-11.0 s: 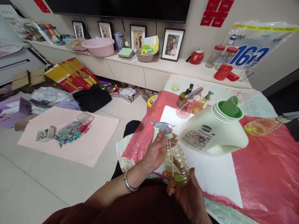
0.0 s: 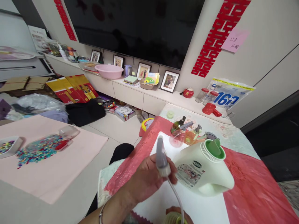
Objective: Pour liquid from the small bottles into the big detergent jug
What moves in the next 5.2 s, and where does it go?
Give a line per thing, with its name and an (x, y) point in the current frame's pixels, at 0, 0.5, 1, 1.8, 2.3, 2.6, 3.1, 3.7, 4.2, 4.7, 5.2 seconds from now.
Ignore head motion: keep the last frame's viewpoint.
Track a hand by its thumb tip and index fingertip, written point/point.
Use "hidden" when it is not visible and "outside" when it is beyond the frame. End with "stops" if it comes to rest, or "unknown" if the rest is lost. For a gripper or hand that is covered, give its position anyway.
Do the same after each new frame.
yellow ribbed spray bottle body: hidden hidden hidden (256, 165) (252, 161) (252, 160) (254, 158) (257, 158) (259, 157) (260, 156) (262, 155)
grey trigger spray head with tube: (162, 159) (161, 152) (162, 157) stops
left hand: (162, 172)/(170, 164) (163, 158)/(164, 155) (163, 164)/(165, 160) stops

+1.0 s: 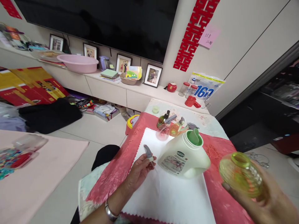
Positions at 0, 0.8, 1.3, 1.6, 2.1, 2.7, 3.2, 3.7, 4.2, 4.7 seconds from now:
yellow ribbed spray bottle body: hidden (226, 147) (223, 144) (223, 143) (224, 141) (226, 141) (227, 140) (228, 139) (230, 138) (231, 137)

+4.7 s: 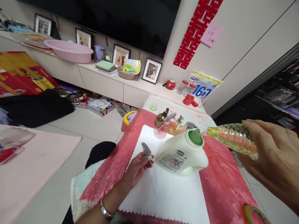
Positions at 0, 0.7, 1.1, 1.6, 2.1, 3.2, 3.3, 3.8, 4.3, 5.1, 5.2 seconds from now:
yellow ribbed spray bottle body: (233, 138) (233, 137) (232, 136) (231, 135) (227, 135) (220, 132) (220, 132) (218, 133) (206, 199) (170, 194) (169, 193)
grey trigger spray head with tube: (147, 151) (147, 151) (147, 151) (147, 151) (147, 151) (147, 151) (147, 151) (147, 151) (142, 150) (133, 148) (137, 150)
left hand: (149, 157)/(150, 153) (149, 157)/(150, 154) (149, 157)/(150, 154) (149, 157)/(150, 154) (149, 157)/(150, 153) (149, 157)/(150, 154) (149, 157)/(150, 154) (149, 157)/(150, 154) (146, 157)/(146, 151) (138, 154)/(137, 147) (142, 158)/(141, 150)
right hand: (242, 145)/(243, 125) (244, 144)/(243, 124) (245, 142)/(243, 122) (243, 140)/(241, 121) (236, 138)/(236, 120) (237, 134)/(231, 115) (237, 135)/(229, 116) (234, 137)/(226, 120) (194, 215)/(200, 180) (166, 202)/(176, 178) (164, 202)/(175, 177)

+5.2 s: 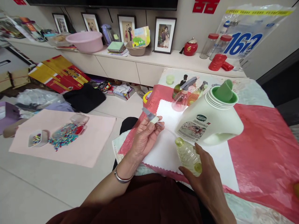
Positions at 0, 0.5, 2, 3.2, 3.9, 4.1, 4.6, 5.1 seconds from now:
yellow ribbed spray bottle body: (189, 157) (183, 154) (179, 156) (178, 156) (176, 157) stops
grey trigger spray head with tube: (150, 116) (163, 123) (166, 127) (169, 128) (164, 129) (162, 129) (164, 127) (167, 126)
left hand: (156, 123)/(156, 117) (170, 134)/(169, 127) (171, 139)/(172, 131) (172, 137)/(171, 129) (171, 138)/(173, 132) (170, 139)/(171, 132) (168, 138)/(170, 132) (170, 137)/(171, 129)
right hand: (184, 163)/(195, 144) (178, 160)/(189, 142) (175, 163)/(183, 143) (175, 162)/(182, 143) (174, 164)/(181, 143) stops

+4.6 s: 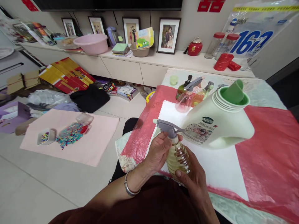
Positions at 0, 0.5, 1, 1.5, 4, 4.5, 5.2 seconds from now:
yellow ribbed spray bottle body: (178, 159) (179, 159) (180, 159) (180, 159) hidden hidden (227, 89)
grey trigger spray head with tube: (168, 129) (171, 128) (169, 128) (172, 127) hidden hidden (235, 83)
left hand: (173, 141)/(174, 134) (174, 140)/(175, 131) (179, 144)/(175, 133) (179, 143)/(177, 134) (166, 128)/(169, 122) stops

